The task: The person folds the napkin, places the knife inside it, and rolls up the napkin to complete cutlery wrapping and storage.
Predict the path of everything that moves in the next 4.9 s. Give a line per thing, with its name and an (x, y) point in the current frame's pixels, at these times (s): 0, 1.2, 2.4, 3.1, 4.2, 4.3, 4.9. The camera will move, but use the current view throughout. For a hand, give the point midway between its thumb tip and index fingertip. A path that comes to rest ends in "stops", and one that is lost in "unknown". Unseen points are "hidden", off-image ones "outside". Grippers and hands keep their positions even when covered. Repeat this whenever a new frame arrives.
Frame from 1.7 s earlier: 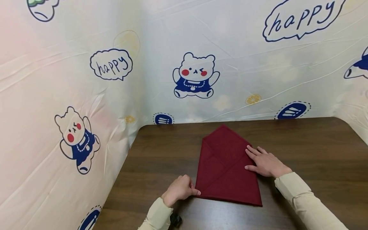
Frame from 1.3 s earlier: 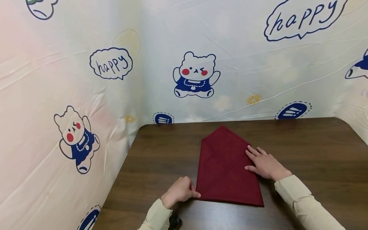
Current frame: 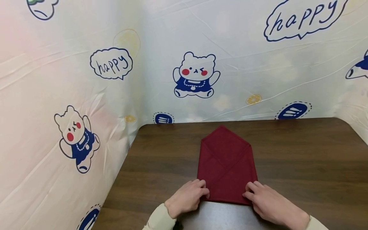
left hand: (197, 197) (194, 198) (193, 197) (194, 192) (196, 187) stops
right hand: (244, 201) (248, 200) (247, 201) (246, 197) (245, 194) (245, 192) (247, 191)

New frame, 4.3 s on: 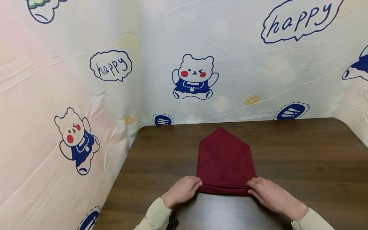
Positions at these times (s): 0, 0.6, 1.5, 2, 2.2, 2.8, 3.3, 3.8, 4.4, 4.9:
left hand: (195, 188) (196, 187) (195, 186) (200, 193) (202, 195) (202, 191) (197, 189) (196, 196) (194, 194) (193, 192)
right hand: (244, 192) (246, 191) (248, 191) (248, 190) (249, 191) (242, 198) (242, 196) (249, 198) stops

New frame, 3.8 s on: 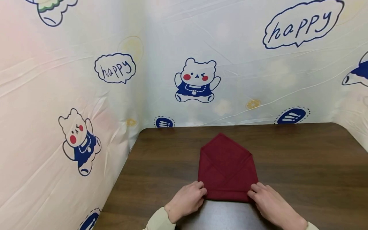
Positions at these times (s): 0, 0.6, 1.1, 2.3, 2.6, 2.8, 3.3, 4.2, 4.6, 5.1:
left hand: (197, 199) (195, 197) (194, 195) (196, 191) (196, 189) stops
right hand: (251, 201) (250, 201) (251, 200) (247, 192) (247, 194) (247, 195) (245, 191) (244, 187) (244, 189) (247, 191)

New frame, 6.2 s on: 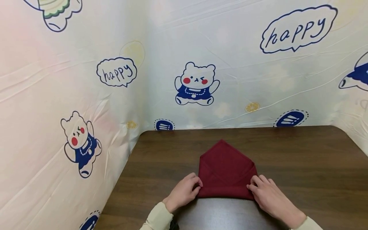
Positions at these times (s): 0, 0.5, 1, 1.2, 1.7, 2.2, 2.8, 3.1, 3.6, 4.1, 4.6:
left hand: (195, 189) (199, 189) (202, 193) (201, 194) (200, 194) (198, 192) (198, 190) (198, 188) (197, 188) (197, 187) (197, 183)

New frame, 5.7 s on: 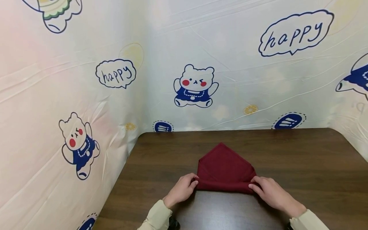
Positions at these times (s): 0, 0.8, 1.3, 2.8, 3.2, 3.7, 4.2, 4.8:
left hand: (193, 181) (192, 181) (192, 182) (202, 186) (207, 188) (207, 188) (202, 186) (196, 186)
right hand: (244, 186) (246, 184) (247, 185) (242, 184) (233, 188) (234, 189) (235, 187) (243, 188)

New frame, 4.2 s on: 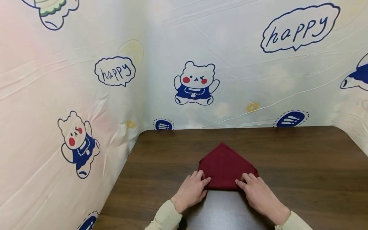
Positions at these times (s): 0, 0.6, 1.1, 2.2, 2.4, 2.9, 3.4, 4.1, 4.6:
left hand: (203, 185) (197, 185) (196, 185) (196, 183) (197, 182) (197, 180) stops
right hand: (236, 186) (244, 187) (244, 187) (246, 187) (245, 186) (244, 183) stops

